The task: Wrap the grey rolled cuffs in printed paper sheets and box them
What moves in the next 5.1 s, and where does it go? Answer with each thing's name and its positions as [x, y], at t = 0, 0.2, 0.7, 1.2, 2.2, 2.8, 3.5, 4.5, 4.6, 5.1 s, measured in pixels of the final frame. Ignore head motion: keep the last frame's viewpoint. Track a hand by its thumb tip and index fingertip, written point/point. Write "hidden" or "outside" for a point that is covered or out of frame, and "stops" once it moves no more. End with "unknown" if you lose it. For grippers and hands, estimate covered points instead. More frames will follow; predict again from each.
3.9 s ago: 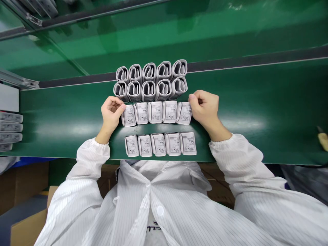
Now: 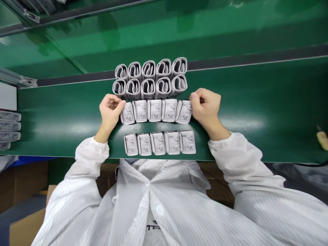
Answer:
row of five grey rolled cuffs: [154, 111] [154, 111] [155, 110] [154, 110] [155, 110] [155, 109] [155, 108] [154, 110] [154, 110] [150, 102]
left hand: [125, 101]/[118, 102] [127, 103]/[118, 102] [126, 101]/[117, 102] [126, 100]/[118, 101] [126, 100]/[117, 101] [127, 100]/[117, 101] [127, 100]/[117, 101] [127, 101]/[119, 102] [126, 102]/[117, 104] [129, 108]/[120, 109]
right hand: [188, 93]/[194, 104] [188, 93]/[195, 104] [189, 92]/[195, 104] [190, 93]/[195, 104] [189, 92]/[195, 103] [191, 92]/[195, 103] [196, 92]/[195, 103] [192, 93]/[194, 104] [190, 98]/[194, 105] [174, 105]/[186, 106]

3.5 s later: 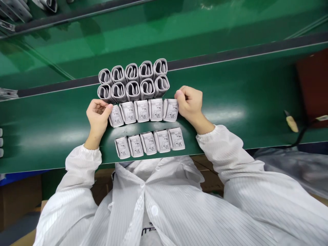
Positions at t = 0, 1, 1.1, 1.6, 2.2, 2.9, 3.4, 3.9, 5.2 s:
row of five grey rolled cuffs: [142, 111] [141, 112] [140, 113] [137, 105] [137, 109] stops
grey rolled cuff: [122, 148] [122, 148] [122, 148] [122, 148] [122, 149] [117, 137] [117, 135] [113, 134] [112, 133]
grey rolled cuff: [135, 146] [135, 146] [135, 146] [135, 146] [135, 148] [129, 132] [130, 132] [127, 130] [127, 129]
row of three grey rolled cuffs: [162, 141] [162, 141] [162, 141] [162, 141] [162, 143] [156, 128] [156, 127] stops
left hand: [113, 105]/[105, 106] [113, 106]/[106, 107] [112, 107]/[105, 109] [117, 112]/[109, 114] [128, 159]/[123, 138] [125, 144]/[116, 123] [122, 142]/[112, 123] [118, 139]/[105, 124] [119, 139]/[104, 124]
right hand: [178, 92]/[179, 102] [174, 93]/[178, 103] [172, 98]/[179, 104] [159, 106]/[171, 105] [171, 134]/[174, 134] [167, 121]/[172, 123] [171, 116]/[173, 121] stops

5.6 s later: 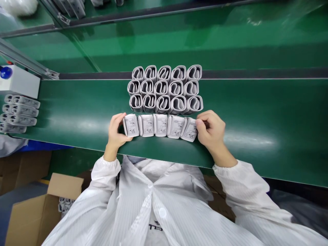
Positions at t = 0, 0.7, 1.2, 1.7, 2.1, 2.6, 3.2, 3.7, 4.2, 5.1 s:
grey rolled cuff: [131, 125] [128, 129] [144, 134] [133, 125] [133, 125] [133, 125] [133, 125] [134, 122] [139, 127] [140, 127]
grey rolled cuff: [147, 125] [145, 130] [157, 134] [157, 134] [123, 148] [17, 146] [5, 136] outside outside hidden
row of three grey rolled cuffs: [176, 126] [177, 130] [189, 132] [174, 141] [164, 145] [176, 141] [178, 140] [170, 128] [168, 129] [166, 129]
left hand: [134, 132]/[125, 114] [132, 146]/[121, 117] [149, 148]/[149, 127] [135, 138]/[124, 119] [127, 147]/[121, 138] [31, 140]/[12, 144] [32, 131]/[11, 135] [141, 130]/[135, 115] [143, 134]/[140, 115] [135, 124]/[135, 116]
right hand: [196, 119]/[196, 125] [199, 121]/[198, 127] [161, 142]/[160, 128] [153, 146]/[150, 132] [148, 148]/[148, 142] [161, 144]/[160, 133] [167, 148]/[163, 128] [161, 131]/[158, 118] [175, 136]/[169, 124] [190, 116]/[179, 122]

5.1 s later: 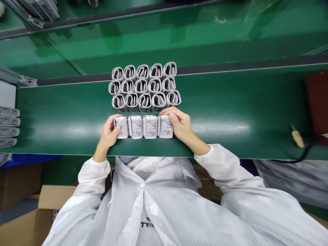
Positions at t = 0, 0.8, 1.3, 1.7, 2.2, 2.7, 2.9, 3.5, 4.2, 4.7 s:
left hand: [120, 126]/[121, 117] [114, 122]/[121, 116] [111, 122]/[120, 116] [110, 122]/[120, 116] [113, 123]/[120, 118] [114, 122]/[120, 118] [114, 122]/[120, 118] [117, 121]/[121, 118] stops
right hand: [169, 112]/[162, 118] [174, 110]/[164, 119] [175, 111]/[165, 120] [175, 110]/[165, 119] [176, 112]/[165, 119] [178, 111]/[166, 119] [179, 111]/[167, 120] [176, 110]/[167, 118] stops

